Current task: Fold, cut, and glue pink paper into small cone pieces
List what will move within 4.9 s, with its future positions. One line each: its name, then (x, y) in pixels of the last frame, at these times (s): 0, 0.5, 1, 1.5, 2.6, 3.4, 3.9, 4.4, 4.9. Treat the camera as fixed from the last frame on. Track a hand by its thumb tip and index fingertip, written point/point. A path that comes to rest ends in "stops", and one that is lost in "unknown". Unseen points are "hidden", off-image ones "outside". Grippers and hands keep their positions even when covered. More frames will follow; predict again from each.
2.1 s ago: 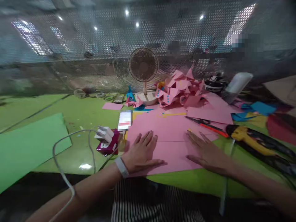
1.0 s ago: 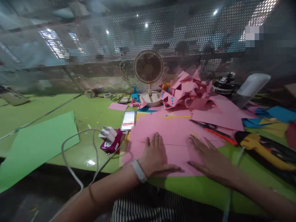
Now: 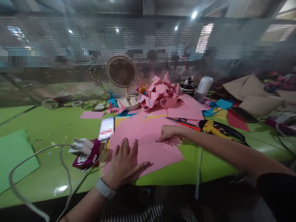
folded pink paper triangle: (142, 135) (145, 134) (149, 134) (148, 133) (143, 134) (146, 133) (147, 130) stops
left hand: (147, 166)/(138, 140) (145, 161)/(139, 142) (144, 142)/(144, 143) (142, 141)/(146, 140) (128, 138)/(125, 140) (155, 154)/(153, 135) stops
right hand: (157, 143)/(165, 142) (168, 137)/(169, 135) (161, 140)/(161, 141) (159, 139)/(159, 141) (158, 137)/(161, 137) (158, 137)/(162, 138) (161, 135)/(165, 136) (166, 124)/(165, 122) (156, 149)/(154, 133)

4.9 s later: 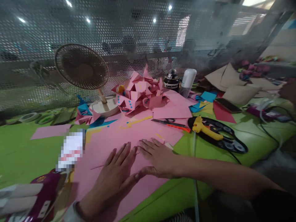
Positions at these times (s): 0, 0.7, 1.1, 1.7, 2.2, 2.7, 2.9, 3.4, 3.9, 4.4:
folded pink paper triangle: (129, 143) (127, 149) (129, 148) (130, 147) (126, 150) (122, 154) (122, 153) (124, 150) (125, 151) (130, 148)
left hand: (138, 177)/(138, 150) (141, 184)/(135, 151) (140, 182)/(137, 151) (136, 180)/(135, 152) (117, 194)/(114, 161) (117, 198)/(116, 162) (117, 198)/(115, 162) (117, 198)/(115, 161) (115, 196)/(115, 162) (133, 159)/(121, 169)
right hand: (140, 174)/(137, 148) (144, 178)/(137, 153) (142, 180)/(137, 151) unknown

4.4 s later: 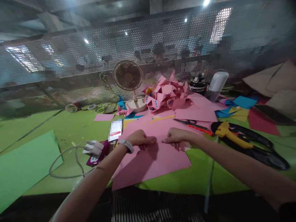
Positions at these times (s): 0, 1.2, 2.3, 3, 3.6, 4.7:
folded pink paper triangle: (154, 135) (156, 136) (151, 137) (160, 126) (162, 138) (161, 134)
left hand: (157, 143)/(147, 148) (137, 145)/(126, 151) (133, 142)/(124, 150) (152, 128)/(151, 133) (153, 131)/(152, 136) (155, 138)/(157, 132)
right hand: (161, 143)/(171, 145) (182, 142)/(192, 144) (166, 143)/(171, 139) (168, 133)/(164, 132) (162, 151)/(155, 151) (162, 150)/(155, 150)

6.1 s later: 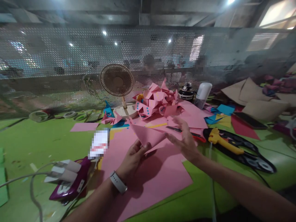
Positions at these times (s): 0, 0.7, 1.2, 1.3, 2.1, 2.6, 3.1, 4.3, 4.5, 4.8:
folded pink paper triangle: (149, 136) (151, 137) (151, 138) (152, 138) (151, 137) (151, 137) (149, 139) (151, 140) (151, 141) (152, 143)
left hand: (150, 145)/(152, 139) (147, 142)/(147, 147) (148, 144)/(148, 150) (148, 144)/(148, 150) (149, 143)/(149, 145) (148, 143)/(148, 147) (150, 145)/(149, 148) (151, 145)/(148, 153) (153, 147)/(151, 154) (158, 154)/(158, 148)
right hand: (167, 135)/(173, 118) (162, 138)/(165, 145) (163, 138)/(165, 144) (163, 138)/(165, 143) (165, 132)/(166, 138) (165, 134)/(166, 138) (163, 134)/(165, 139) (166, 132)/(164, 144) (159, 142)/(165, 150) (159, 143)/(165, 150)

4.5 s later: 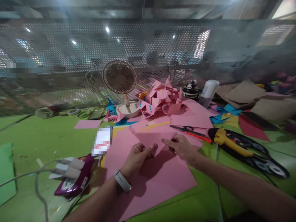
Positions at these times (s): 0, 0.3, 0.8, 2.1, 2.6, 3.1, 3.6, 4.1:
folded pink paper triangle: (154, 140) (155, 142) (152, 139) (148, 136) (153, 140) (151, 138) (156, 139) (155, 133)
left hand: (157, 146)/(154, 153) (161, 153)/(162, 148) (161, 151)/(161, 146) (157, 147)/(154, 145) (161, 150)/(159, 144) (158, 149)/(155, 145) (160, 154)/(157, 141) (150, 144)/(151, 136)
right hand: (162, 141)/(169, 149) (163, 142)/(169, 150) (160, 147)/(163, 150) (175, 124)/(176, 131) (162, 148)/(165, 151) (171, 139)/(171, 140) (169, 149)/(175, 150) (169, 141)/(174, 144)

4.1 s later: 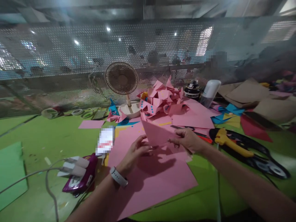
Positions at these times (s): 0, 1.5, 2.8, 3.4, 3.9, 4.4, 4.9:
folded pink paper triangle: (156, 134) (157, 140) (155, 143) (154, 141) (147, 140) stops
black-handled scissors: (184, 128) (184, 128) (184, 128) (193, 122) (179, 143) (180, 151) (179, 151)
left hand: (151, 144)/(152, 136) (149, 139)/(149, 144) (149, 141)/(149, 142) (149, 143)/(149, 143) (141, 137)/(142, 139) stops
right hand: (170, 141)/(175, 144) (200, 101)/(195, 109) (191, 120)/(191, 117) (197, 121)/(197, 119) (181, 149)/(185, 150) (180, 157)/(186, 156) (180, 156)/(185, 156)

